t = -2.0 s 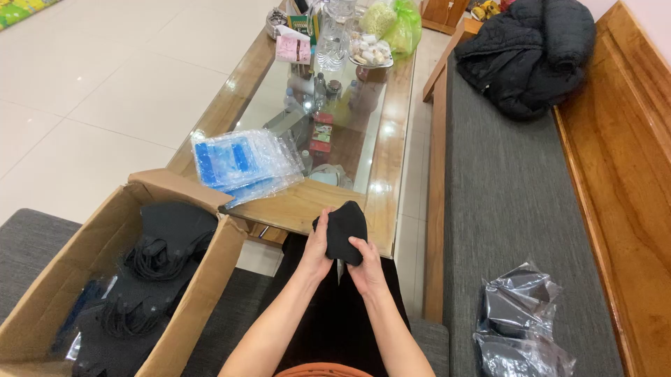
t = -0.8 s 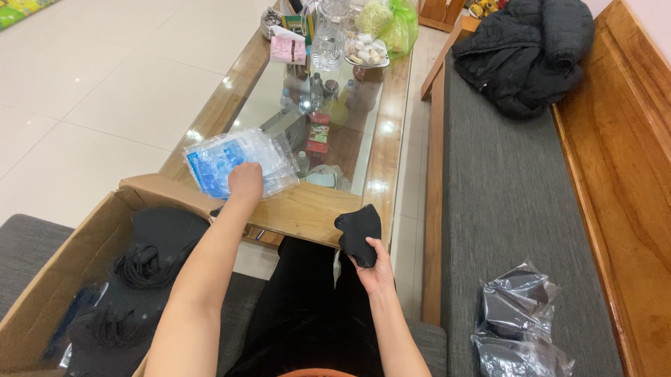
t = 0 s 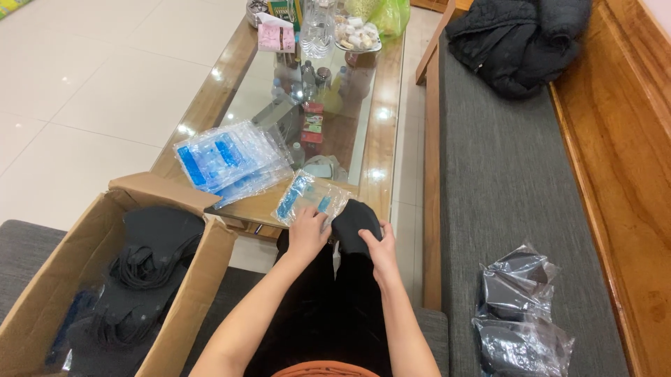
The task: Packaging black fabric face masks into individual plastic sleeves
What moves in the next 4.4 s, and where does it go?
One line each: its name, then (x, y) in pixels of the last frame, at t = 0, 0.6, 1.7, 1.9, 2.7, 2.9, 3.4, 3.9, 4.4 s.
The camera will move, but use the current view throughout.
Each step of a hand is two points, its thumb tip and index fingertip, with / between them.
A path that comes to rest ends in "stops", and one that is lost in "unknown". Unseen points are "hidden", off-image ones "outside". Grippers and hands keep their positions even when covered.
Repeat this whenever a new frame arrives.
stack of black face masks: (355, 225) (351, 231) (334, 224) (344, 236) (336, 216) (341, 217) (351, 217) (358, 223) (436, 256)
clear plastic sleeve with blue print: (310, 201) (324, 192) (327, 220) (337, 233) (333, 216) (340, 216) (349, 216) (355, 220) (449, 247)
left hand: (329, 228)/(326, 220) (331, 222)/(333, 220) (343, 240)/(340, 231) (300, 226)/(300, 209) (316, 233)/(298, 195) (335, 236)/(333, 194) (346, 228)/(346, 201) (346, 228)/(338, 196) (325, 255)/(328, 244)
right hand: (360, 230)/(371, 224) (351, 231)/(358, 223) (348, 229)/(354, 218) (359, 233)/(363, 219) (349, 233)/(364, 205) (347, 236)/(363, 207) (352, 229)/(367, 203) (355, 233)/(373, 207) (441, 260)/(462, 256)

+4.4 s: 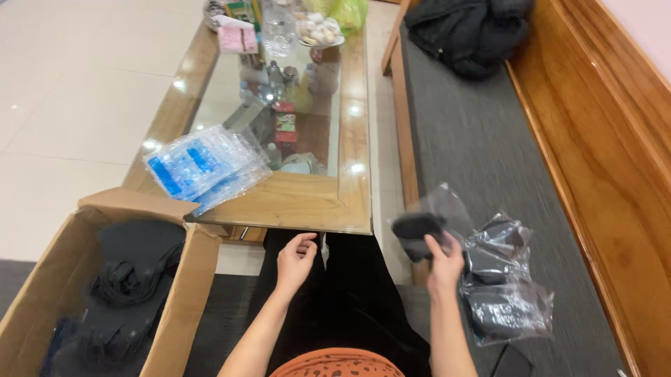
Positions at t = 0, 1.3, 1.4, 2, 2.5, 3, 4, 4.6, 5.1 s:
stack of black face masks: (419, 234) (511, 329) (505, 322) hidden hidden hidden hidden hidden hidden
clear plastic sleeve with blue print: (430, 223) (510, 327) (503, 317) stops
thick bundle of black face masks: (136, 257) (136, 257) (136, 257) (136, 257) (136, 257) (138, 242) (296, 207) (330, 200) (337, 198)
left hand: (313, 247)/(314, 237) (278, 251)/(277, 235) (237, 247)/(235, 230) (111, 321)/(78, 296) (94, 249)/(95, 256) (126, 229)/(99, 229) (295, 208)/(283, 189) (313, 225)/(300, 186) (166, 257)/(137, 225)
right hand: (425, 237)/(443, 231) (521, 314)/(551, 316) (497, 291)/(516, 287) (340, 268)/(334, 266) (342, 264)/(336, 263) (343, 262)/(336, 262) (316, 243)/(329, 211) (334, 213)/(349, 197) (341, 210)/(355, 200)

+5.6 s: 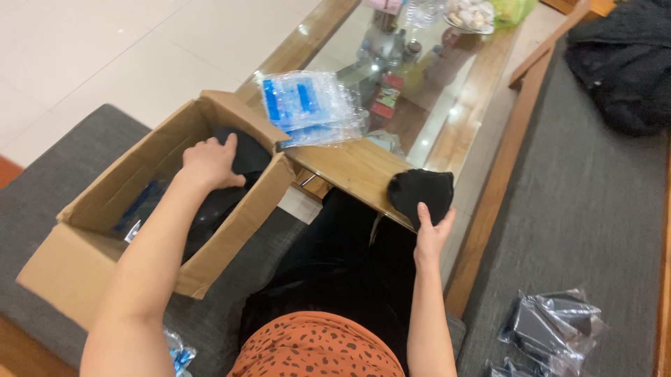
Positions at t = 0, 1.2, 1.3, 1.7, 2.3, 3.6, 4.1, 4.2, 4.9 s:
thick bundle of black face masks: (421, 195) (415, 200) (415, 202) (406, 197) (399, 193) (365, 194) (369, 198) (370, 199) (364, 195)
left hand: (244, 178)/(230, 137) (404, 203)/(416, 180) (404, 205)/(416, 182) (398, 209)/(413, 182) (389, 231)/(386, 226) (371, 203)/(370, 191) (380, 213)/(368, 188) (379, 213)/(368, 189) (369, 205)/(358, 190)
right hand: (421, 205)/(439, 201) (408, 207)/(428, 197) (409, 207)/(427, 198) (403, 207)/(418, 196) (397, 206)/(409, 204) (395, 222)/(400, 215) (400, 218)/(410, 210) (401, 219)/(412, 208) (386, 220)/(390, 209)

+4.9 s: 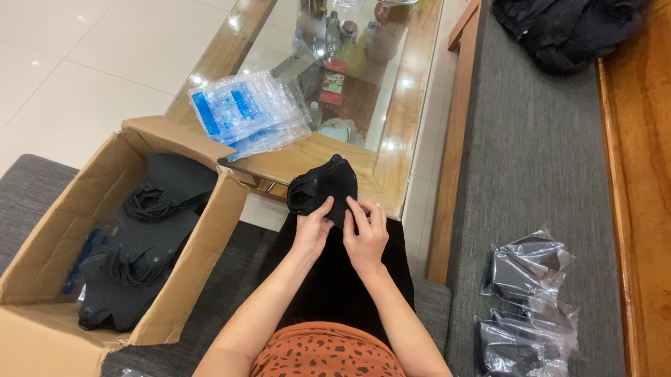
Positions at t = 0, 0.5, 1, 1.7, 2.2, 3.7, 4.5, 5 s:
black face mask: hidden (352, 193) (384, 186) (382, 185) (396, 184) (396, 184) hidden hidden
black face mask: hidden hidden hidden hidden hidden (367, 181) (385, 186) (383, 186)
left hand: (333, 197)/(319, 185) (334, 201)/(319, 186) (328, 202)/(317, 187) (332, 197)/(337, 193) (341, 202)/(334, 186) (337, 201)/(332, 188) (336, 200)/(333, 198) (336, 198)/(331, 189)
right hand: (350, 209)/(350, 198) (367, 201)/(367, 201) (395, 198)/(408, 195) (385, 203)/(396, 195) (359, 198)/(360, 186) (380, 201)/(382, 200) (390, 205)/(401, 197) (387, 202)/(393, 194)

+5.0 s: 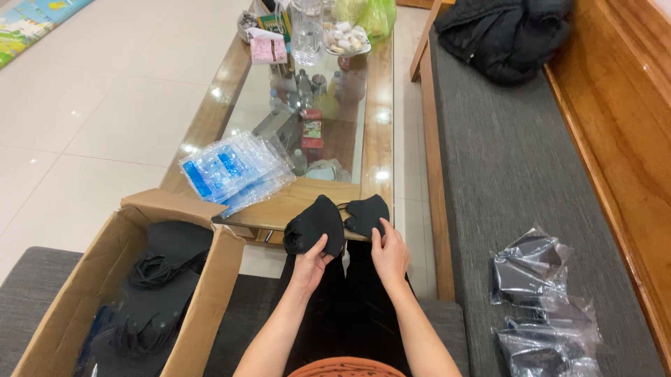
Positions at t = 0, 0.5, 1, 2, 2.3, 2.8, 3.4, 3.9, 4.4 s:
left hand: (326, 235)/(320, 227) (332, 238)/(325, 226) (333, 240)/(324, 227) (335, 240)/(325, 229) (332, 240)/(325, 232) (324, 236)/(319, 229) (328, 236)/(322, 231) (328, 237)/(324, 229) (340, 242)/(325, 230)
right hand: (375, 229)/(379, 221) (342, 236)/(348, 215) (344, 237)/(345, 227) (339, 239)/(341, 234) (342, 240)/(339, 236) (379, 229)/(378, 227) (380, 229)/(389, 218) (376, 226)/(381, 216) (341, 222)/(345, 204)

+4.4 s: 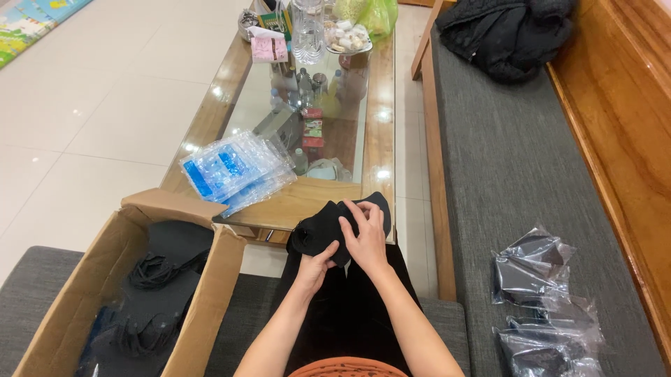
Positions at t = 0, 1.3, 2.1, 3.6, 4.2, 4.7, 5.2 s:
black face mask: hidden (334, 220) (368, 213) (374, 211) (374, 211) (374, 211) hidden
left hand: (340, 240)/(325, 227) (329, 235)/(323, 226) (327, 236)/(321, 225) (340, 243)/(326, 229) (339, 243)/(328, 231) (333, 239)/(322, 227) (322, 236)/(316, 226)
right hand: (341, 220)/(345, 202) (352, 231)/(351, 226) (381, 229)/(389, 219) (342, 226)/(350, 204) (339, 229)/(342, 222) (345, 236)/(346, 232) (379, 226)/(383, 222)

